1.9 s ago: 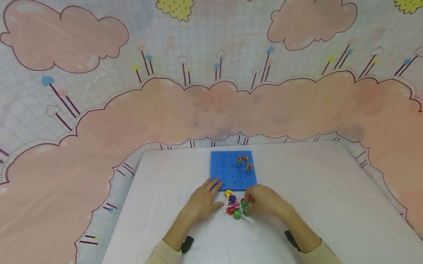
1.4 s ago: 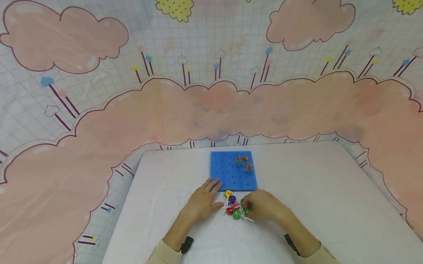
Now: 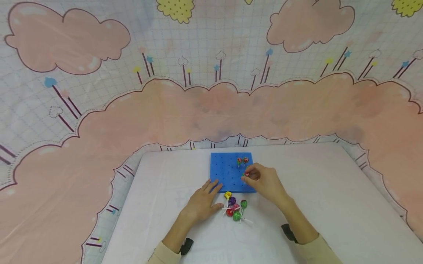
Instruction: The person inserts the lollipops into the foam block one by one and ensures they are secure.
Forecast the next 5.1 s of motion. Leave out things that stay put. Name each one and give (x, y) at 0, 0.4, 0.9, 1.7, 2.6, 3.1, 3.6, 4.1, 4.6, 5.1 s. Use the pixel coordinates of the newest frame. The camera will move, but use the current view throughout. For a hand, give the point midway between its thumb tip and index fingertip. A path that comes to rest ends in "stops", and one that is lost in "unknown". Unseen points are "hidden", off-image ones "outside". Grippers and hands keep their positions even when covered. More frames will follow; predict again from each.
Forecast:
green lollipop: (251, 174) (246, 169) (242, 166) stops
right hand: (239, 177) (238, 171) (235, 168) (236, 166) (235, 165) (234, 168) (234, 167) (235, 168) (238, 180) (237, 201)

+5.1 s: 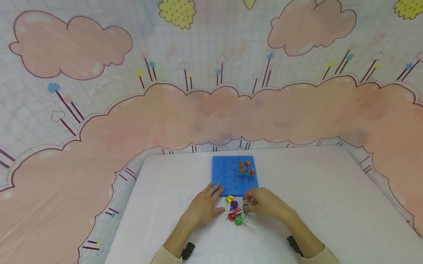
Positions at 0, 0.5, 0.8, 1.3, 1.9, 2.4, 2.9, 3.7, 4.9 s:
green lollipop: (246, 208) (247, 206) (249, 204) (249, 202) (252, 183) (254, 173) (252, 174) stops
right hand: (238, 205) (236, 210) (238, 210) (239, 208) (244, 186) (248, 174) (246, 174) (245, 174) (244, 178)

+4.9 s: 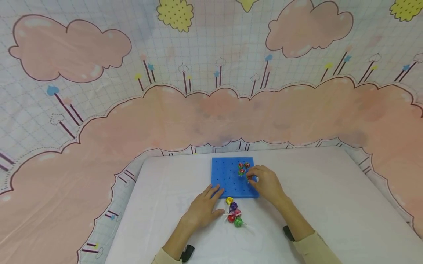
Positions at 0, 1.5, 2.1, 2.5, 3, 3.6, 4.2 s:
right hand: (243, 179) (250, 189) stops

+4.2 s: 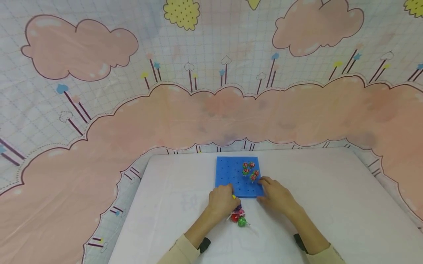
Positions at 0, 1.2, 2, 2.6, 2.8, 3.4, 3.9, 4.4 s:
yellow lollipop: (234, 197) (218, 169) (220, 169) stops
left hand: (231, 197) (215, 169) (218, 168) stops

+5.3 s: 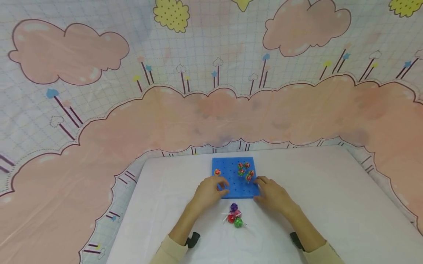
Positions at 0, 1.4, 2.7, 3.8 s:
purple lollipop: (234, 208) (234, 203) (231, 197) (227, 184)
left hand: (224, 189) (233, 207) (231, 202) (227, 187)

